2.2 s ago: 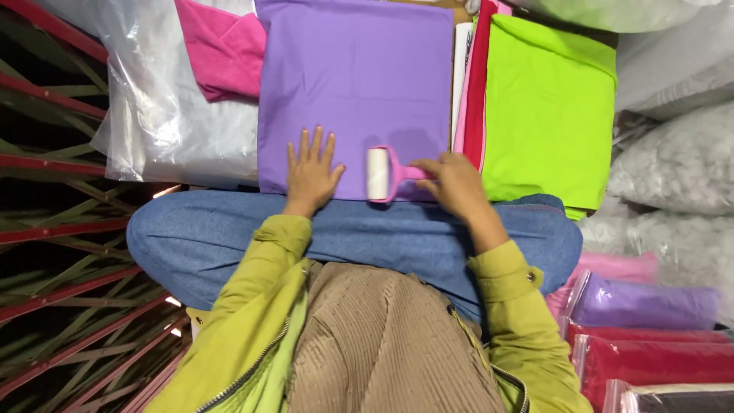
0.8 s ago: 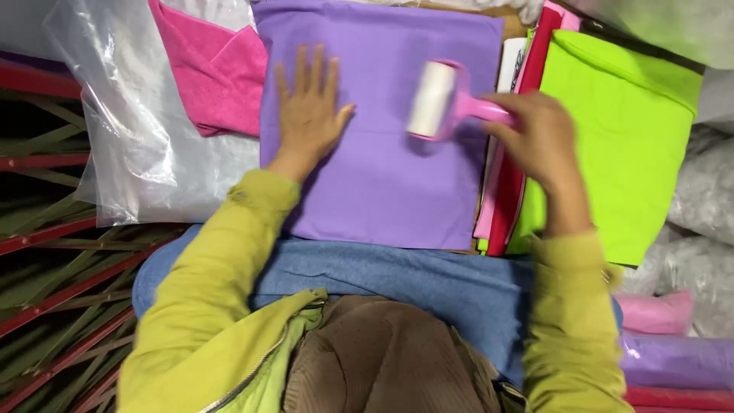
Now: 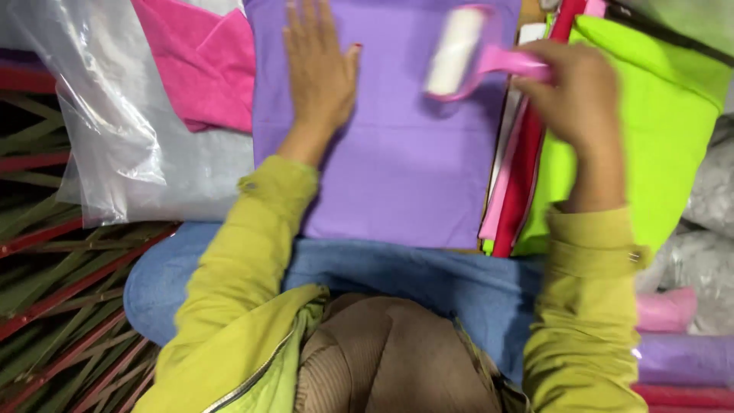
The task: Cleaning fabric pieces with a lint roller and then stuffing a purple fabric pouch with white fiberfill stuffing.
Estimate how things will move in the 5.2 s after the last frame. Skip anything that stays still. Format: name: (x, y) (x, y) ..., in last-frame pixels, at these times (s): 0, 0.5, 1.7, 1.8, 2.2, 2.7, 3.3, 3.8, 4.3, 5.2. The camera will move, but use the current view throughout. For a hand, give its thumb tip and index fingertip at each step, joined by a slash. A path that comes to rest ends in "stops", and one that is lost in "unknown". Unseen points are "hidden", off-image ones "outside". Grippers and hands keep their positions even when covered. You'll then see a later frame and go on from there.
purple fabric pouch: (384, 115) (384, 115) (384, 115) (384, 115) (385, 124) (580, 184) (434, 168) (405, 103) (399, 106) (391, 99)
pink lint roller: (479, 56) (421, 153) (604, 113) (604, 113) (604, 113) (604, 113) (604, 113) (604, 113) (559, 116) (462, 176)
left hand: (356, 49)/(322, 4) (369, 143)/(352, 104) (487, 140)/(498, 136) (490, 136)/(500, 133) (501, 121)/(503, 118) unknown
right hand: (518, 91)/(524, 56) (459, 166)/(460, 140) (474, 195)/(486, 179) (471, 195)/(483, 179) (485, 182)/(494, 168) outside outside (561, 22)/outside (559, 154)/(573, 152) (493, 193)/(494, 173)

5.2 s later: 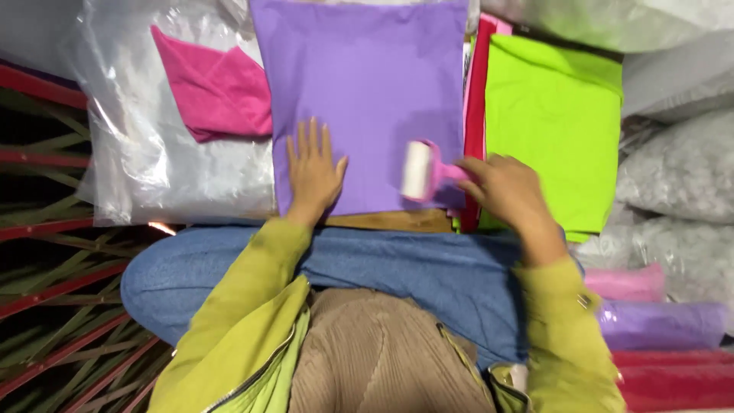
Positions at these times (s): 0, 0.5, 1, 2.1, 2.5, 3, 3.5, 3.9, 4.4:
purple fabric pouch: (367, 109) (382, 132) (383, 139) (377, 123) (362, 130) (360, 130) (364, 134) (366, 132) (373, 139)
pink lint roller: (434, 172) (404, 130) (397, 109) (409, 87) (401, 137) (403, 188) (453, 199) (456, 170) (467, 185)
left hand: (347, 161)/(324, 129) (363, 151)/(347, 116) (331, 110)/(303, 76) (352, 94)/(332, 54) (349, 143)/(332, 110) (354, 181)/(336, 148) (347, 195)/(333, 159) (377, 155)/(367, 118) (316, 172)/(301, 137)
right hand: (463, 186)/(463, 169) (436, 150)/(436, 129) (433, 119)/(433, 98) (451, 103)/(454, 77) (437, 153)/(435, 132) (434, 197)/(432, 179) (470, 211)/(470, 193) (473, 183)/(471, 164) (481, 202)/(478, 182)

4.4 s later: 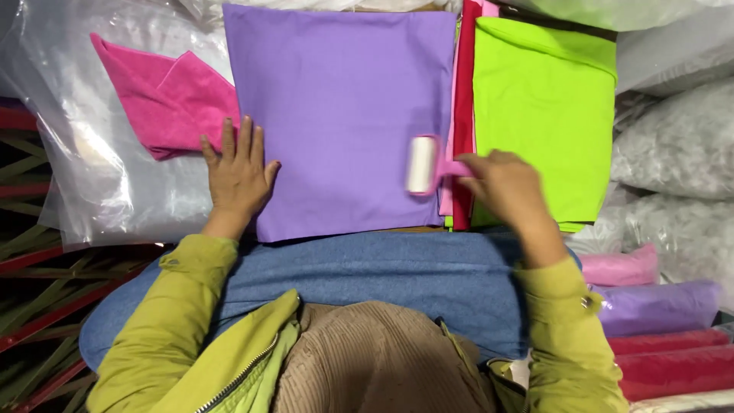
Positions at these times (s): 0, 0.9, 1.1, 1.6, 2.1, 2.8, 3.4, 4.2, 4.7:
pink lint roller: (438, 166) (424, 129) (385, 111) (435, 59) (421, 57) (435, 158) (406, 201) (388, 117) (376, 80)
left hand: (284, 164)/(265, 129) (301, 142)/(274, 99) (307, 118)/(277, 76) (282, 78)/(250, 30) (282, 59)/(250, 15) (304, 170)/(290, 138) (326, 189)/(306, 156) (322, 127)/(301, 92) (315, 85)/(291, 42)
right hand: (453, 183)/(449, 163) (454, 151)/(454, 130) (422, 126)/(420, 104) (463, 77)/(467, 48) (456, 76)/(461, 47) (454, 169)/(454, 149) (436, 211)/(432, 191) (425, 133)/(423, 110) (420, 94)/(420, 69)

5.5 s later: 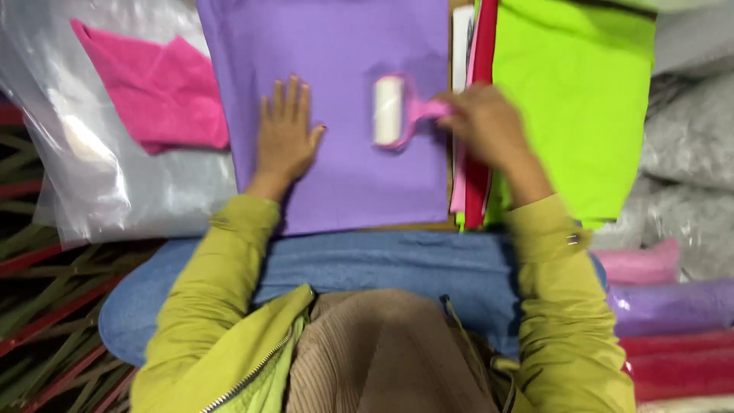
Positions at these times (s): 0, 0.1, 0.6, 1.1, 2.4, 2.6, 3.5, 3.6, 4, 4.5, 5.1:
purple fabric pouch: (338, 109) (338, 109) (338, 109) (346, 99) (369, 85) (363, 85) (358, 89) (360, 91) outside (400, 157) (445, 58)
pink lint roller: (409, 110) (458, 111) (495, 104) (533, 99) stops
left hand: (326, 133)/(306, 93) (308, 140)/(285, 102) (338, 190)/(331, 150) (369, 112)/(362, 104) (374, 97)/(381, 96) (395, 120)/(395, 128) (378, 119)/(380, 116) (352, 103)/(353, 102) outside (240, 230)/(236, 219) (203, 114)/(201, 101)
right hand: (444, 126)/(440, 105) (477, 127)/(475, 103) (514, 134)/(520, 111) (379, 176)/(370, 159) (447, 113)/(455, 71) (431, 109)/(429, 73) (425, 110)/(425, 108) (451, 94)/(450, 92) outside (532, 221)/(542, 199) (634, 134)/(639, 137)

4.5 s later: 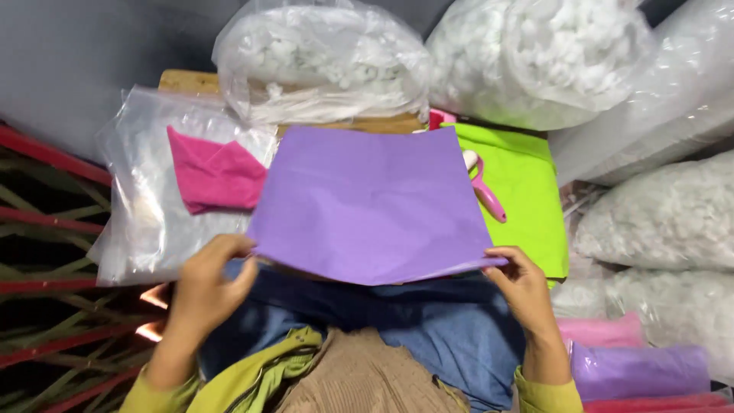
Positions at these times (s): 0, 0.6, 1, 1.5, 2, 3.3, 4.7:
purple fabric pouch: (369, 204) (385, 140) (377, 162) (370, 154) (372, 152) (366, 169) (369, 176)
left hand: (253, 258)/(252, 248) (246, 173)/(247, 164) (302, 200)/(295, 203) (285, 186)/(280, 182) (293, 165)/(295, 168) (322, 196)/(300, 170) (280, 153)/(287, 154)
right hand: (485, 271)/(489, 252) (522, 191)/(530, 195) (441, 224)/(446, 210) (441, 208)/(443, 200) (463, 202)/(459, 190) (442, 180)/(446, 178) (465, 171)/(458, 165)

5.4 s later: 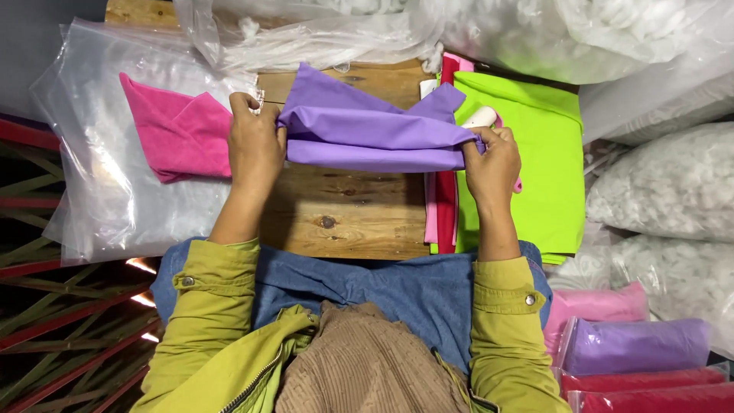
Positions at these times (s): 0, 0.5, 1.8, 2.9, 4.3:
purple fabric pouch: (378, 130) (378, 131) (368, 124) (360, 121) (373, 129)
left hand: (279, 127)/(277, 118) (289, 110)/(295, 100) (272, 120)/(276, 106) (242, 95)/(254, 83) (285, 134)/(290, 124)
right hand: (463, 138)/(464, 136) (468, 136)/(473, 122) (462, 133)/(466, 132) (463, 139)/(477, 106) (452, 153)/(448, 146)

